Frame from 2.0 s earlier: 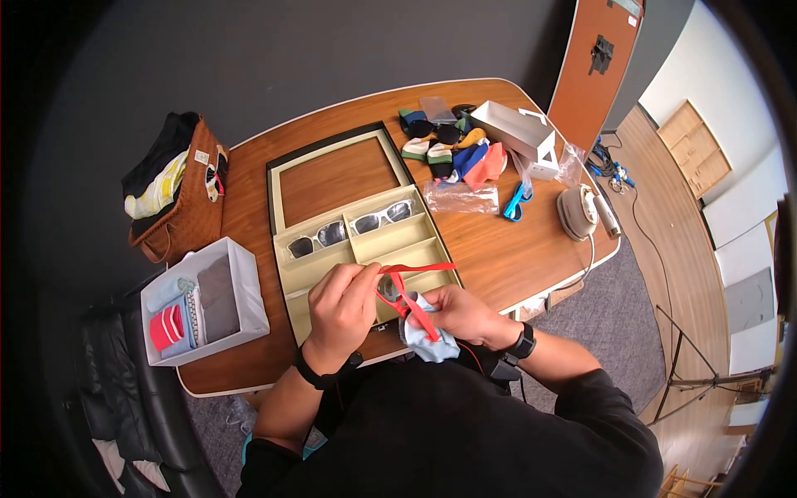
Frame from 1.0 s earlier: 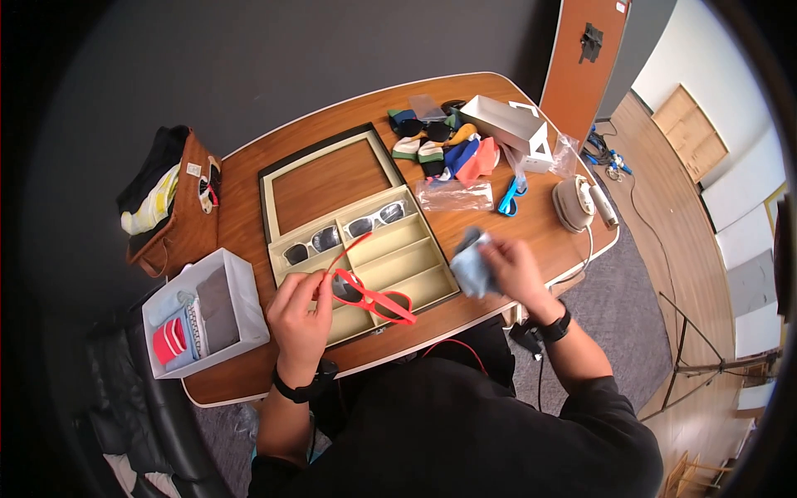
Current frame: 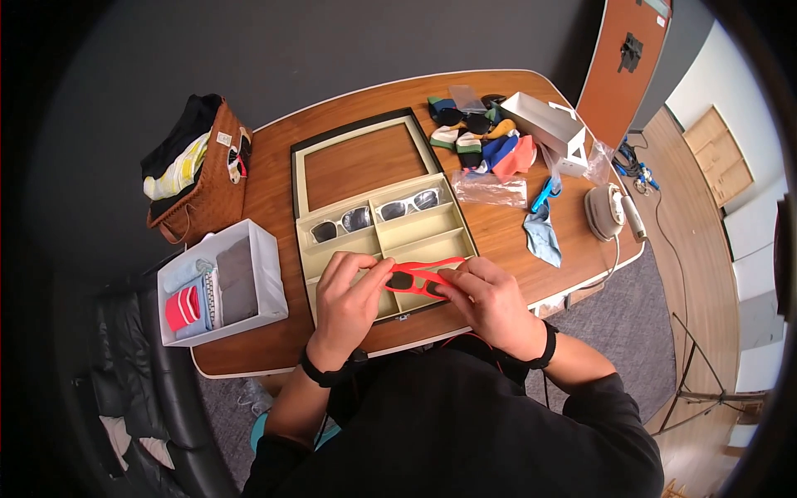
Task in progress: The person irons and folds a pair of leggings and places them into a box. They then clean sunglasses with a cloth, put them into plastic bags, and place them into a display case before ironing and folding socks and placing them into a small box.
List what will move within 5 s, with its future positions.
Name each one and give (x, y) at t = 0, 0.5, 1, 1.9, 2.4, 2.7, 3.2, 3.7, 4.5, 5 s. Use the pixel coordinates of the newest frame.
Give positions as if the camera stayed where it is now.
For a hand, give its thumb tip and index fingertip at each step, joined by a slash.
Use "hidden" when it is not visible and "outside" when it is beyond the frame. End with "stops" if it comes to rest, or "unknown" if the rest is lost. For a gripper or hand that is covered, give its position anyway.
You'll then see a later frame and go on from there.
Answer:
red sunglasses: (418, 280) (427, 288) (385, 282) (383, 292) (376, 297) (378, 295) (419, 267) (406, 271) (414, 259) (418, 252)
clear plastic bag: (489, 189) (489, 189) (489, 189) (469, 181) (466, 186) (473, 195) (458, 209) (458, 213) (468, 208) (446, 219)
left hand: (386, 276)/(384, 257) (420, 305)/(417, 272) (379, 294)/(372, 270) (380, 304)/(370, 283) (373, 309)/(361, 289) (374, 308)/(361, 286) (416, 283)/(404, 262) (400, 284)/(389, 267) (416, 275)/(404, 257) (417, 271)/(408, 247)
right hand: (444, 292)/(445, 277) (443, 291)/(447, 278) (495, 195)/(497, 187) (459, 186)/(470, 193) (462, 178)/(472, 185) (471, 192)/(478, 195) (445, 242)/(447, 239) (440, 245)/(445, 247) (448, 254)/(444, 237) (434, 278)/(432, 267)

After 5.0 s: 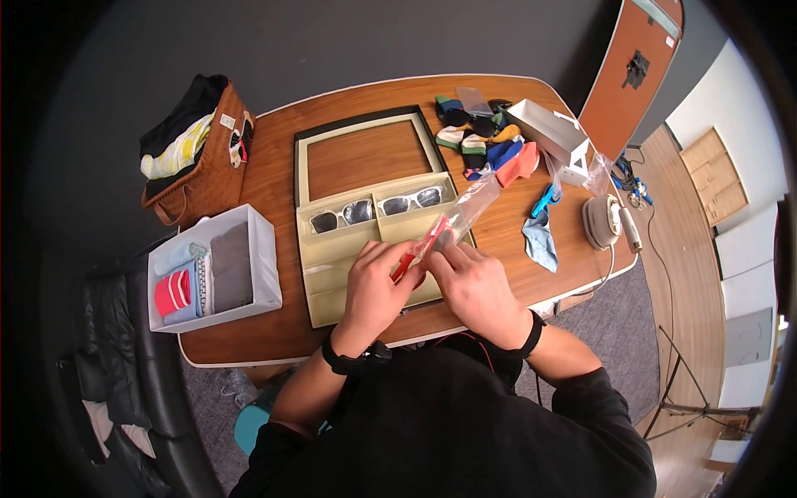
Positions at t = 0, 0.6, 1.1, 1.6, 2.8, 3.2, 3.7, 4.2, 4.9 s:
red sunglasses: (422, 248) (439, 268) (448, 261) (454, 237) (396, 246) (347, 236) (344, 245) stops
clear plastic bag: (461, 215) (475, 226) (473, 223) (446, 240) (388, 243) (345, 234) (344, 242) stops
left hand: (420, 267)/(413, 242) (430, 284)/(423, 255) (416, 301)/(410, 259) (419, 279)/(415, 253) (341, 253)/(339, 254) (305, 242)/(300, 238) (305, 247)/(306, 246) (314, 248)/(316, 246) (371, 306)/(364, 304)
right hand: (438, 274)/(437, 263) (449, 248)/(436, 243) (468, 231)/(449, 227) (431, 264)/(417, 261) (426, 234)/(420, 226) (376, 216)/(376, 216) (373, 227)/(372, 226) (365, 239)/(367, 237) (544, 204)/(546, 201)

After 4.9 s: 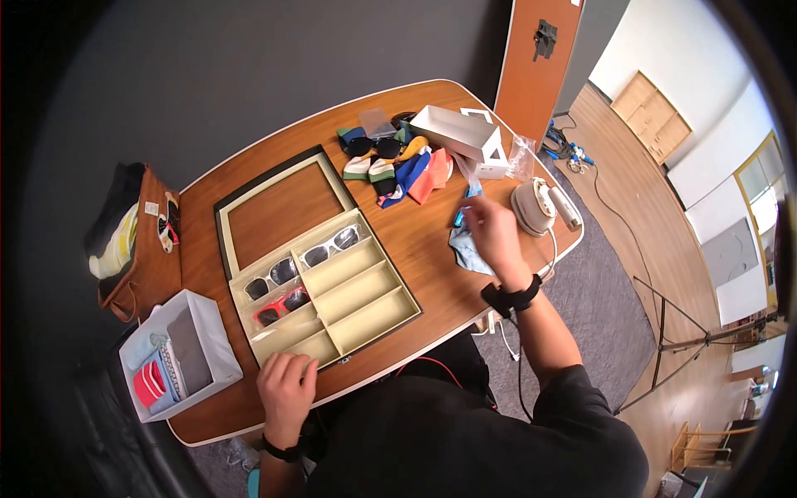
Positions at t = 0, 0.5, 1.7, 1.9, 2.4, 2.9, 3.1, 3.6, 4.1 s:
light blue cleaning cloth: (467, 251) (467, 251) (467, 251) (467, 251) (467, 251) (466, 257) (466, 251) (449, 270) (366, 279)
blue sunglasses: (464, 209) (465, 195) (354, 324) (352, 323) (345, 326) (336, 320) (342, 324) (343, 303) (358, 299)
left hand: (313, 362)/(305, 362) (344, 354)/(335, 356) (340, 347)/(329, 341) (327, 342)/(318, 339) (315, 347)/(305, 341) (318, 352)/(302, 346) (321, 355)/(308, 349) (326, 345)/(315, 338) (350, 343)/(339, 337)
right hand: (460, 213)/(462, 209) (459, 207)/(470, 213) (388, 317)/(388, 305) (390, 300)/(391, 296) (395, 304)/(394, 297) (466, 242)/(481, 244) (477, 235)/(482, 239) (469, 241)/(454, 254) (395, 267)/(377, 275)

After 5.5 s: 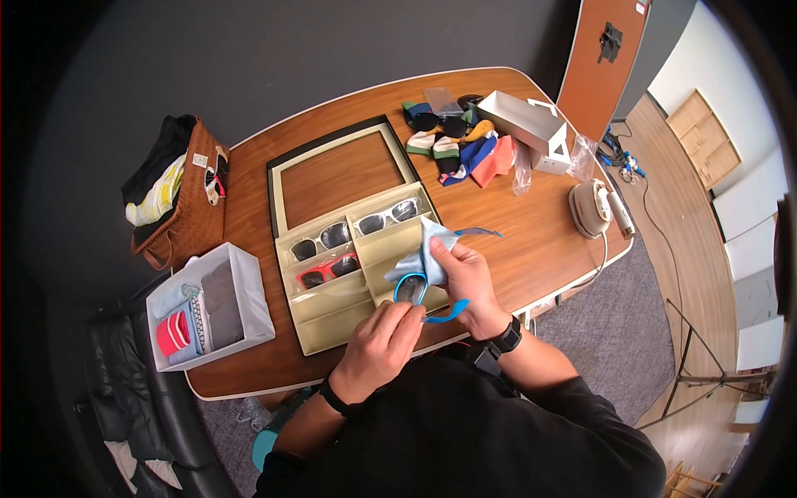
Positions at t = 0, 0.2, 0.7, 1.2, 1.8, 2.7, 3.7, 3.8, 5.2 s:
light blue cleaning cloth: (423, 255) (420, 255) (431, 256) (444, 252) (438, 254) (429, 254) (409, 274) (409, 272) (400, 288)
left hand: (416, 322)/(419, 306) (413, 323)/(416, 307) (407, 322)/(411, 303) (407, 322)/(412, 304) (409, 320)/(414, 304) (403, 319)/(410, 304) (393, 305)/(393, 289) (394, 306)/(394, 288) (395, 305)/(397, 294)
right hand: (433, 240)/(420, 245) (425, 248)/(416, 245) (434, 242)/(426, 248) (447, 237)/(436, 249) (446, 234)/(435, 250) (442, 244)/(434, 245) (413, 267)/(406, 277) (406, 269)/(401, 279) (401, 272)/(389, 281)

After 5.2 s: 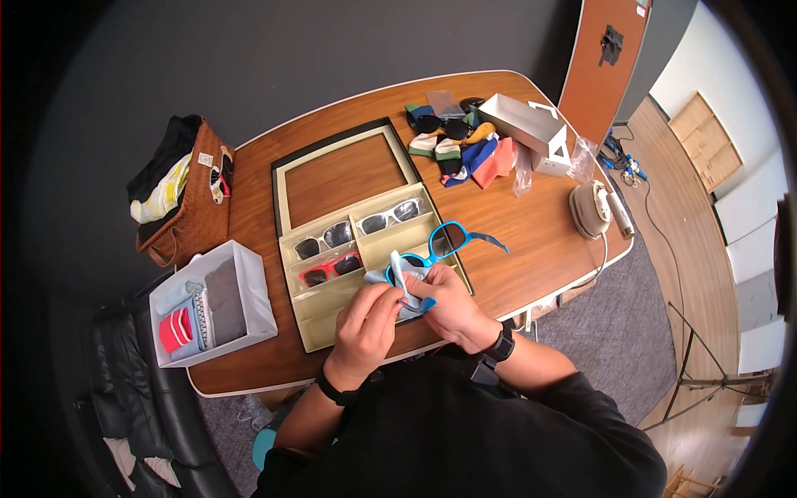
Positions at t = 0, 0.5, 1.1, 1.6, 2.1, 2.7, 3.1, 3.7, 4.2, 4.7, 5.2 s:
light blue cleaning cloth: (401, 284) (404, 278) (420, 283) (414, 268) (410, 272) (470, 234) (448, 238) (433, 283) (433, 275) (430, 287) (471, 247)
blue sunglasses: (428, 255) (407, 257) (379, 254) (400, 260) (400, 257) (388, 271) (416, 289) (416, 351) (418, 368) (414, 379) (402, 370)
left hand: (396, 301)/(398, 290) (407, 310)/(400, 299) (380, 297)/(372, 285) (405, 298)/(399, 286) (399, 295)/(396, 281) (367, 293)/(361, 280) (412, 340)/(409, 320) (407, 300)/(412, 290) (401, 320)/(403, 312) (398, 326)/(403, 322) (381, 326)/(385, 321)
right hand: (402, 269)/(391, 278) (399, 271)/(386, 292) (419, 272)/(407, 286) (410, 269)/(405, 279) (398, 274)/(398, 276) (460, 235)/(460, 217) (444, 239)/(440, 226) (414, 290)/(412, 275) (420, 289)/(424, 273) (417, 299)/(420, 287) (470, 247)/(471, 234)

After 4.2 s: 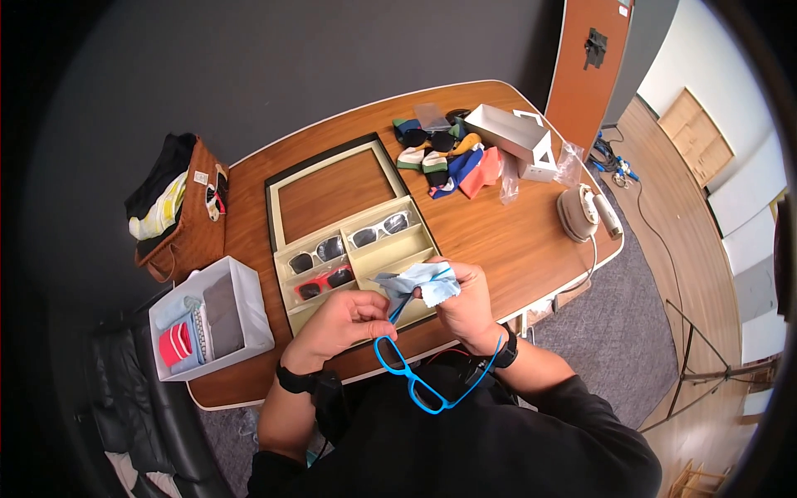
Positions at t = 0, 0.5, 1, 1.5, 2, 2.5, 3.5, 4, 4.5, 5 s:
light blue cleaning cloth: (421, 284) (419, 296) (457, 255) (480, 226) stops
blue sunglasses: (410, 375) (405, 385) (395, 377) (391, 301) (405, 309) (409, 323) (395, 325) (360, 323) (350, 314) (372, 326)
clear plastic bag: (430, 116) (430, 116) (430, 116) (430, 116) (430, 116) (430, 116) (430, 116) (430, 116) (425, 110) (410, 173)
left hand: (391, 329)/(394, 321) (388, 334)/(394, 330) (372, 334)/(376, 330) (341, 299)/(341, 293) (355, 311)/(354, 300) (391, 348)/(393, 329) (403, 335)/(400, 312) (365, 336)/(352, 313) (354, 324)/(341, 301) (374, 341)/(357, 316)
right hand: (407, 298)/(411, 282) (405, 308)/(408, 295) (455, 255)/(455, 243) (509, 232)/(507, 213) (444, 281)/(439, 266) (430, 326)/(427, 314) (427, 346)/(419, 327) (450, 119)/(446, 114) (439, 124)/(438, 125) (420, 184)/(423, 183)

